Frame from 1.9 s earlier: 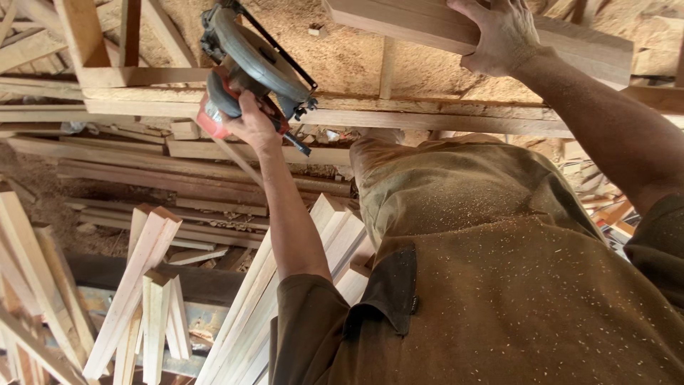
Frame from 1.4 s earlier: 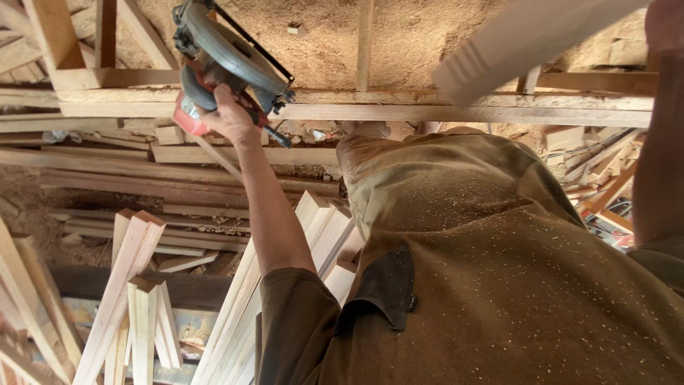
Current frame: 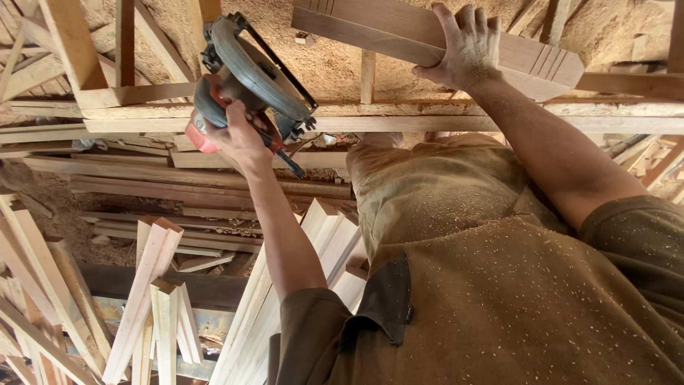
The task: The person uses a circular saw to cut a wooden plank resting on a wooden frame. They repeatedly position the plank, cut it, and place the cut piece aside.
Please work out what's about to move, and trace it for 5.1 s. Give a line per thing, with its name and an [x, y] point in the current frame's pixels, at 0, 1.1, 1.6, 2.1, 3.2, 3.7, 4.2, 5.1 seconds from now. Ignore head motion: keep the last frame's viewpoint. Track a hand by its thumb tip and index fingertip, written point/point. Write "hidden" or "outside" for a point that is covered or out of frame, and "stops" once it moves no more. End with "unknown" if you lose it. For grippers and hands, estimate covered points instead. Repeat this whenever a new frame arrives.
circular saw: [251, 91] [282, 89] [270, 69] [256, 83] [287, 96] [285, 97] [281, 93] [239, 99]
short grooved wooden plank: [438, 41] [424, 57] [427, 54] [436, 28] [433, 42] [430, 42] [428, 47] [445, 42]
left hand: [236, 106]/[212, 81] [268, 106]/[248, 81] [257, 80]/[244, 57] [243, 101]/[222, 74] [275, 109]/[258, 84] [271, 113]/[250, 88] [265, 108]/[242, 85] [232, 113]/[212, 95]
right hand: [419, 71]/[435, 2] [410, 87]/[424, 27] [415, 85]/[427, 23] [454, 37]/outside [415, 72]/[417, 22] [414, 74]/[417, 25] [418, 81]/[418, 37] [435, 75]/[438, 30]

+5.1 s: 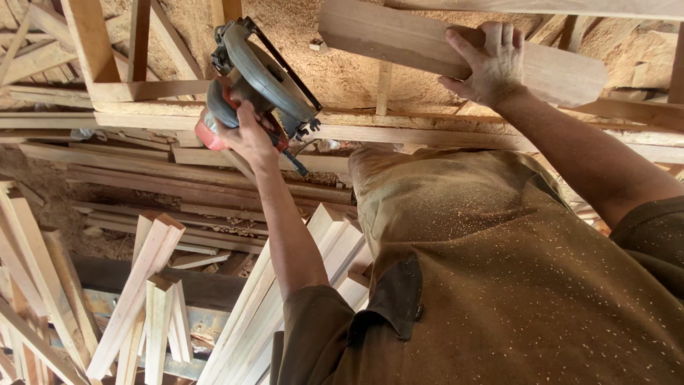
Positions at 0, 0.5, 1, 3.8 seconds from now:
circular saw: [254, 91] [256, 91] [250, 95] [236, 87]
short grooved wooden plank: [462, 51] [468, 52] [459, 47] outside
left hand: [246, 105]/[226, 85] [252, 108]/[241, 99] [247, 106]/[240, 96] [261, 111]/[253, 110]
right hand: [449, 83]/[456, 39] [456, 82]/[465, 36] [492, 80]/[485, 39] outside

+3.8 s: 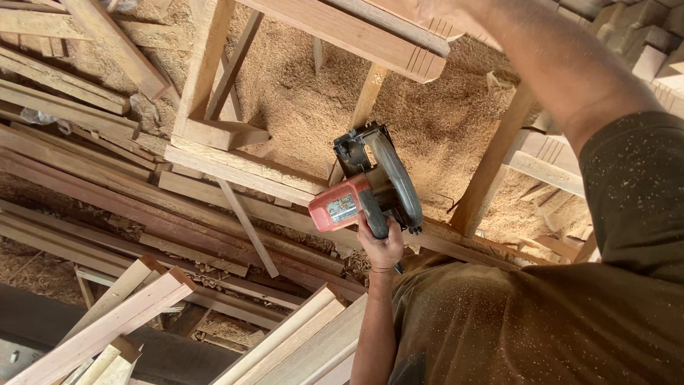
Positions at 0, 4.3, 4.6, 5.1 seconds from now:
circular saw: [369, 187] [379, 204] [376, 204] [367, 199]
left hand: [390, 218]/[380, 214] [371, 223]/[358, 203] [370, 220]/[355, 195] [360, 213]/[343, 188]
right hand: [396, 27]/outside outside [674, 239]/[634, 226] [662, 225]/[639, 218]

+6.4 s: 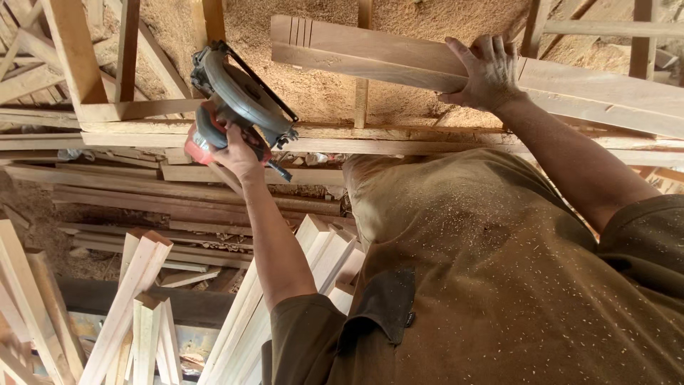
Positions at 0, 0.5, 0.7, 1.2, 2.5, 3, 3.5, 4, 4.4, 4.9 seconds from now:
circular saw: [237, 109] [251, 107] [267, 110] [282, 108] [279, 97] [275, 90] [259, 91] [258, 119] [285, 116] [286, 110]
long grooved wooden plank: [502, 79] [481, 75] [490, 79] [488, 81] [499, 80] [498, 79] [496, 80] [486, 52] [487, 58] [484, 61]
left hand: [232, 127]/[217, 114] [240, 117]/[223, 99] [255, 122]/[239, 103] [270, 121]/[253, 103] [261, 112]/[241, 97] [257, 104]/[240, 88] [244, 100]/[229, 82] [249, 141]/[223, 118] [275, 130]/[258, 115] [273, 127]/[258, 112]
right hand: [443, 104]/[451, 40] [422, 98]/[424, 39] [427, 101]/[430, 44] [423, 101]/[424, 46] [427, 103]/[428, 45] [429, 102]/[429, 45] [434, 99]/[422, 48] [432, 55]/[435, 1] [418, 91]/[420, 28] [417, 91]/[417, 34]

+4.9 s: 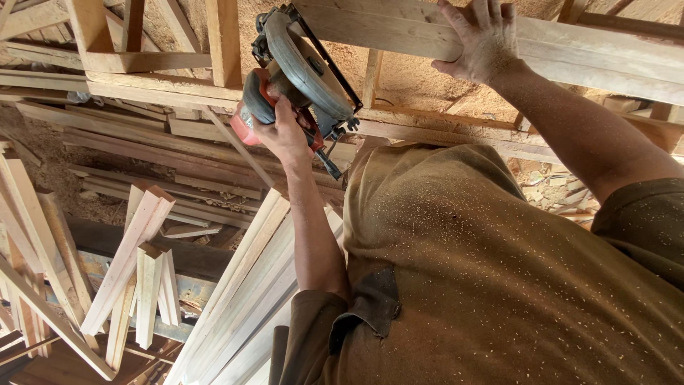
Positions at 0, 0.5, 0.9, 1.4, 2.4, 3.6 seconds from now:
circular saw: [295, 80] [293, 77] [287, 66] [259, 50] [241, 67] [237, 64]
long grooved wooden plank: [515, 45] [518, 53] [521, 56] [527, 45] [547, 36] [575, 38]
left hand: [280, 98]/[266, 79] [273, 92]/[256, 73] [268, 84]/[249, 63] [247, 64]/[231, 50] [236, 85]/[227, 74] [245, 86]/[237, 78]
right hand: [437, 70]/[446, 7] [445, 75]/[450, 16] [446, 76]/[449, 16] [454, 70]/[457, 6] [489, 61]/outside [520, 69]/[540, 1]

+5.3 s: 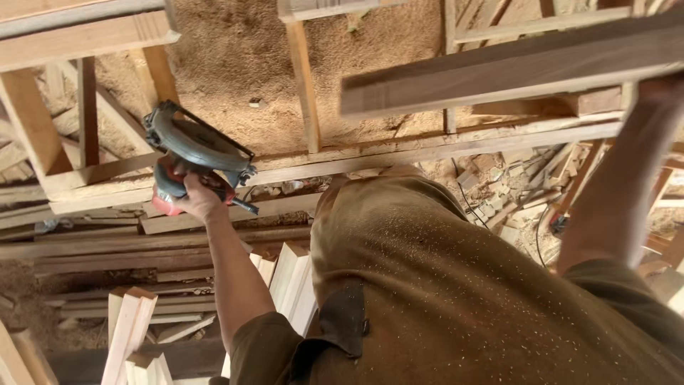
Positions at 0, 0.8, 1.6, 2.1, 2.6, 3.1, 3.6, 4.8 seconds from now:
circular saw: [198, 160] [194, 154] [235, 121] [234, 114] [231, 109] [225, 106] [211, 91] [231, 109]
long grooved wooden plank: [556, 62] [448, 83] [440, 90] [445, 92] [448, 97] [451, 99] [455, 90] [434, 53]
left hand: [193, 176]/[166, 167] [183, 167]/[163, 152] [229, 138]/[215, 122] [223, 133]/[208, 115] [220, 130]/[200, 109] [212, 121]/[195, 103] [194, 104]/[180, 87] [218, 127]/[200, 110]
right hand: [678, 32]/outside [374, 76]/[374, 44] [341, 71]/[343, 43] [339, 75]/[349, 51] [338, 79]/[350, 55] [340, 79]/[351, 54] [350, 109]/[344, 57] [349, 85]/[345, 41]

